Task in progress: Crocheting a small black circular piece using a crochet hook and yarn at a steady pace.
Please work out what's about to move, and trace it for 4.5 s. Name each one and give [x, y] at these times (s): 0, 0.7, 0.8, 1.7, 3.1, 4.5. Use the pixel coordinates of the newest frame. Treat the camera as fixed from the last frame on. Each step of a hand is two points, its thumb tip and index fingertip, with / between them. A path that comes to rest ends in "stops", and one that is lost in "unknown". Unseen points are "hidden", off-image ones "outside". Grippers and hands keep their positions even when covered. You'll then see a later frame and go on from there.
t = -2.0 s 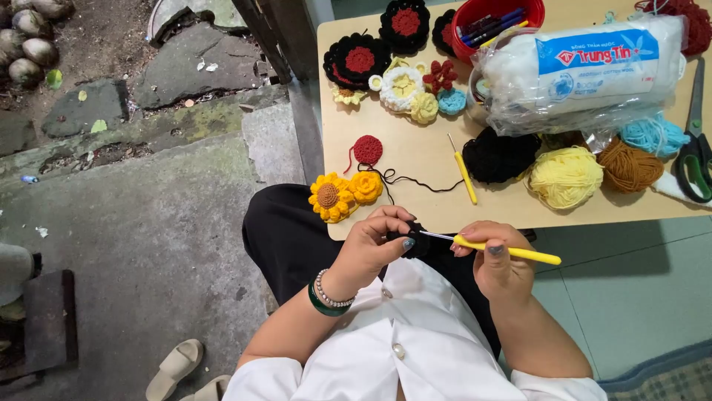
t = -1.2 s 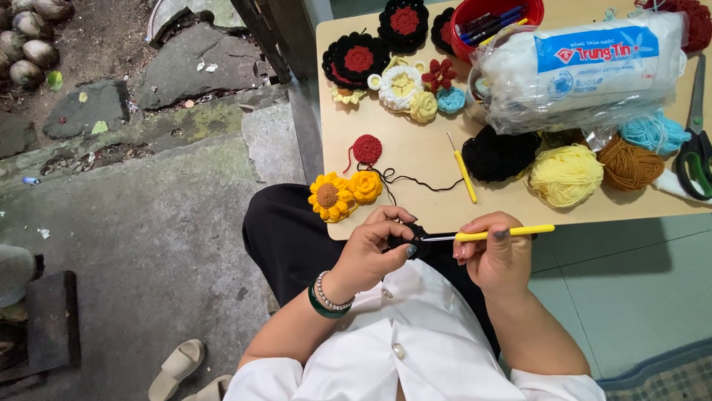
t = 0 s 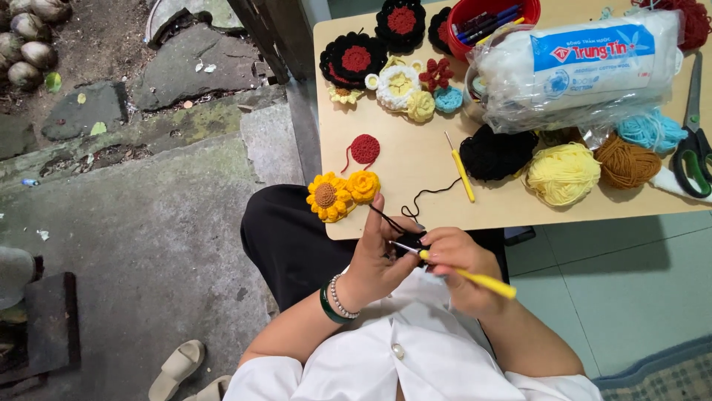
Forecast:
yellow-handled crochet hook: [458, 271] [467, 253] [466, 254] [478, 245] [475, 245] [485, 257]
small black crocheted circle with working yarn: [412, 244] [423, 261] [421, 261] [439, 268] [423, 253] [427, 269]
left hand: [420, 250]/[377, 193] [409, 262]/[365, 185] [378, 222]/[364, 177] [397, 250]/[388, 254] [417, 252]/[406, 177] [412, 257]/[412, 188]
right hand: [438, 269]/[427, 260] [446, 248]/[444, 251] [435, 251]/[442, 252] [450, 256]/[458, 252] [459, 243]/[458, 240] [464, 251]/[467, 249]

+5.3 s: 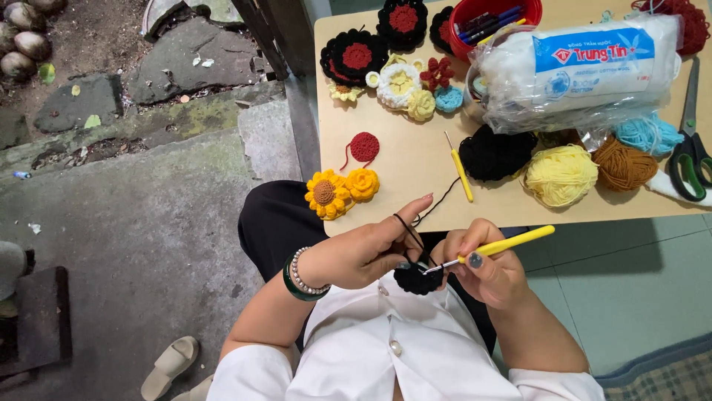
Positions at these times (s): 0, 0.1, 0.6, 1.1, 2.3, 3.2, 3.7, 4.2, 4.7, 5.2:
yellow-handled crochet hook: [491, 248] [491, 248] [499, 248] [505, 267] [474, 307] [492, 258] [501, 273] [504, 281] [499, 296] [498, 289]
small black crocheted circle with working yarn: [418, 277] [418, 276] [422, 270] [422, 269] [433, 260] [425, 273] [423, 271] [424, 277] [422, 280] [426, 261]
left hand: [404, 260]/[430, 199] [403, 261]/[433, 201] [405, 260]/[434, 203] [405, 257]/[428, 197] [416, 261]/[418, 195] [406, 274]/[439, 208] [405, 271]/[445, 217] [404, 275]/[439, 219] [407, 276]/[439, 219] [418, 269]/[429, 202]
right hand: [469, 258]/[464, 255] [470, 256]/[466, 252] [469, 254]/[467, 250] [468, 263]/[466, 258] [456, 292]/[459, 279] [472, 262]/[473, 258] [459, 277]/[460, 270] [459, 280]/[459, 275] [450, 284]/[451, 278] [470, 277]/[474, 274]

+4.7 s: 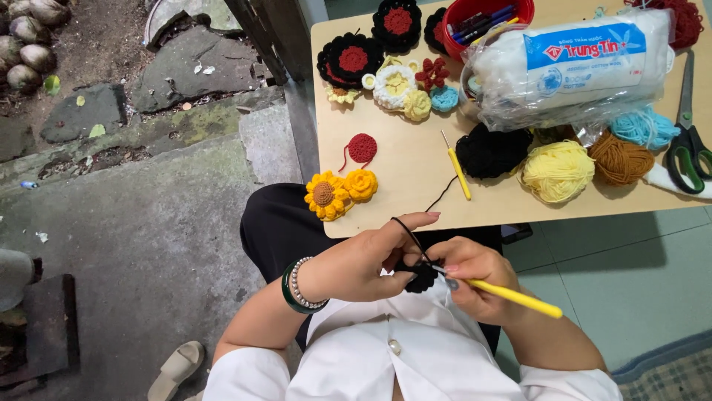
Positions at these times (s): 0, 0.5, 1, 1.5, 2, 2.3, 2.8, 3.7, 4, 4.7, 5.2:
yellow-handled crochet hook: [496, 290] [495, 283] [493, 278] [497, 305] [510, 278] [502, 272] [487, 268] [498, 268] [488, 307] [453, 306] [476, 292]
small black crocheted circle with working yarn: [419, 276] [423, 258] [422, 260] [421, 259] [432, 260] [424, 251] [422, 254] [428, 266] [426, 260] [430, 244] [427, 247]
left hand: [405, 273]/[435, 216] [416, 266]/[424, 199] [411, 267]/[426, 204] [415, 269]/[432, 216] [421, 273]/[430, 205] [422, 256]/[430, 234] [419, 257]/[422, 250] [417, 261]/[423, 257] [423, 260]/[423, 254] [431, 251]/[426, 242] [429, 252]/[422, 243]
right hand: [448, 279]/[448, 273] [467, 272]/[471, 269] [462, 273]/[465, 270] [457, 292]/[452, 282] [480, 272]/[486, 266] [470, 263]/[474, 261] [463, 256]/[467, 256] [463, 263]/[468, 261] [453, 287]/[456, 280] [433, 275]/[443, 271] [446, 271]/[446, 268]

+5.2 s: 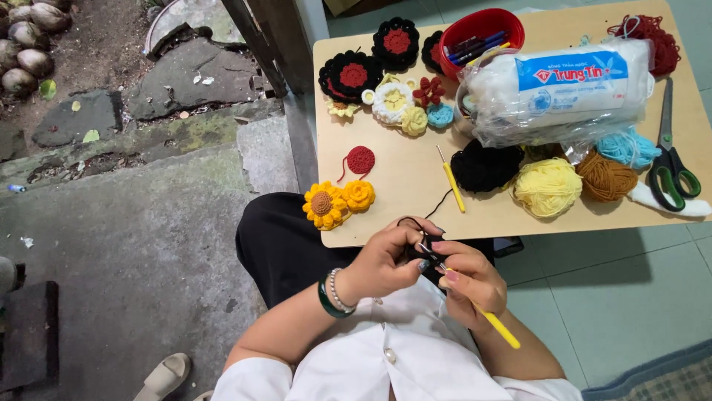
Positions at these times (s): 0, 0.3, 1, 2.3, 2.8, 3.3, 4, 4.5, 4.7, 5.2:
yellow-handled crochet hook: [473, 301] [479, 311] [489, 269] [480, 248] [476, 258] [470, 243] [473, 261] [480, 276] [484, 278] [469, 258]
small black crocheted circle with working yarn: [426, 256] [424, 257] [426, 261] [415, 261] [411, 244] [413, 250] [411, 257] [408, 270] stops
left hand: [428, 262]/[421, 253] [418, 264]/[417, 257] [422, 262]/[424, 257] [418, 296]/[424, 212] [424, 252]/[420, 208] [421, 253]/[423, 218] [419, 260]/[425, 223] [415, 275]/[428, 238] [412, 279]/[429, 247] [413, 270]/[432, 244]
right hand: [444, 280]/[444, 277] [458, 297]/[455, 280] [468, 263]/[466, 260] [455, 247]/[456, 246] [446, 249]/[448, 248] [453, 238]/[453, 236] [450, 256]/[452, 255] [449, 274]/[449, 273] [450, 281]/[449, 277] [452, 259]/[450, 259]

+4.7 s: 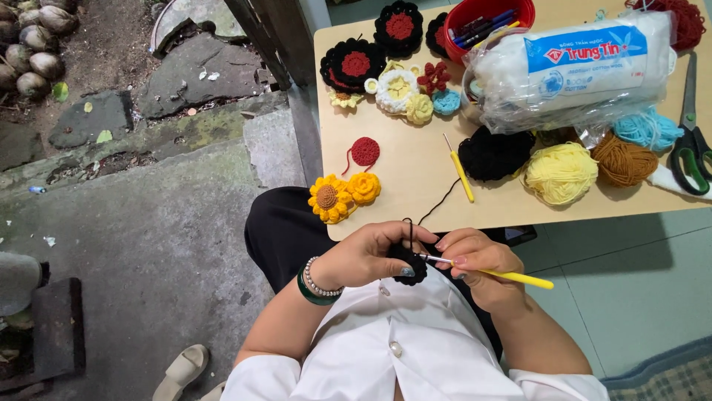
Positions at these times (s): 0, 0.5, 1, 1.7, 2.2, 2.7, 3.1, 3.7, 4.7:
yellow-handled crochet hook: [488, 271] [475, 249] [471, 231] [467, 236] [498, 263] [505, 259] [499, 248] [487, 234] [473, 242]
small black crocheted circle with working yarn: [407, 267] [409, 261] [415, 238] [413, 232] [420, 262] [413, 273] [412, 284] [415, 251] [412, 244]
left hand: [415, 273]/[432, 240] [416, 263]/[435, 236] [424, 243]/[427, 212] [420, 233]/[410, 201] [421, 264]/[429, 222] [417, 276]/[435, 235] [410, 288]/[438, 255] [424, 260]/[418, 195] [376, 216]/[386, 219]
right hand: [453, 273]/[453, 270] [456, 251]/[455, 251] [465, 223]/[459, 225] [451, 227]/[451, 231] [459, 262]/[462, 257] [467, 267]/[463, 261] [468, 266]/[463, 262] [461, 229]/[461, 233] [437, 243]/[442, 252]

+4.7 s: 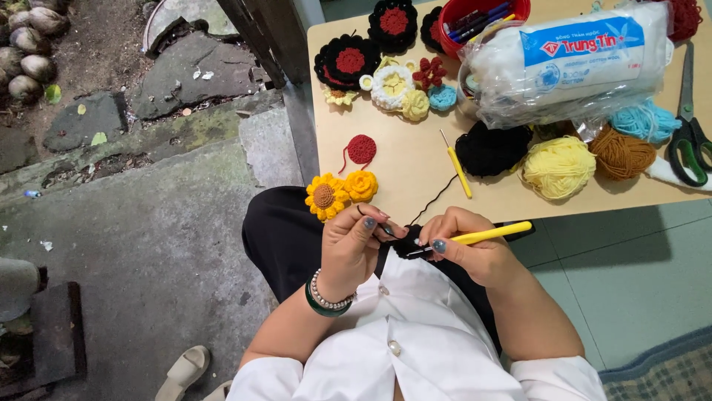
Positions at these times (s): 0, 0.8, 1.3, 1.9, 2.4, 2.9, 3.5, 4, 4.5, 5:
yellow-handled crochet hook: [472, 238] [459, 251] [458, 222] [455, 268] [475, 255] [468, 263] [470, 232] [469, 240] [455, 224] [463, 224]
small black crocheted circle with working yarn: [411, 242] [407, 243] [406, 246] [407, 244] [409, 249] [411, 247] [406, 249] [399, 248] [403, 263] [420, 271]
left hand: [373, 214]/[384, 217] [418, 249]/[395, 217] [415, 255]/[388, 194] [409, 246]/[392, 198] [429, 266]/[402, 204] [357, 223]/[376, 224] [407, 279]/[409, 258] [405, 269]/[398, 249] [387, 186]/[384, 167] [389, 259]/[389, 265]
right hand: [436, 240]/[441, 249] [426, 259]/[425, 257] [444, 221]/[439, 227] [415, 263]/[416, 255] [451, 260]/[442, 259] [433, 267]/[430, 270] [440, 251]/[440, 257] [439, 250]/[437, 254] [436, 232]/[433, 236] [440, 237]/[438, 241]

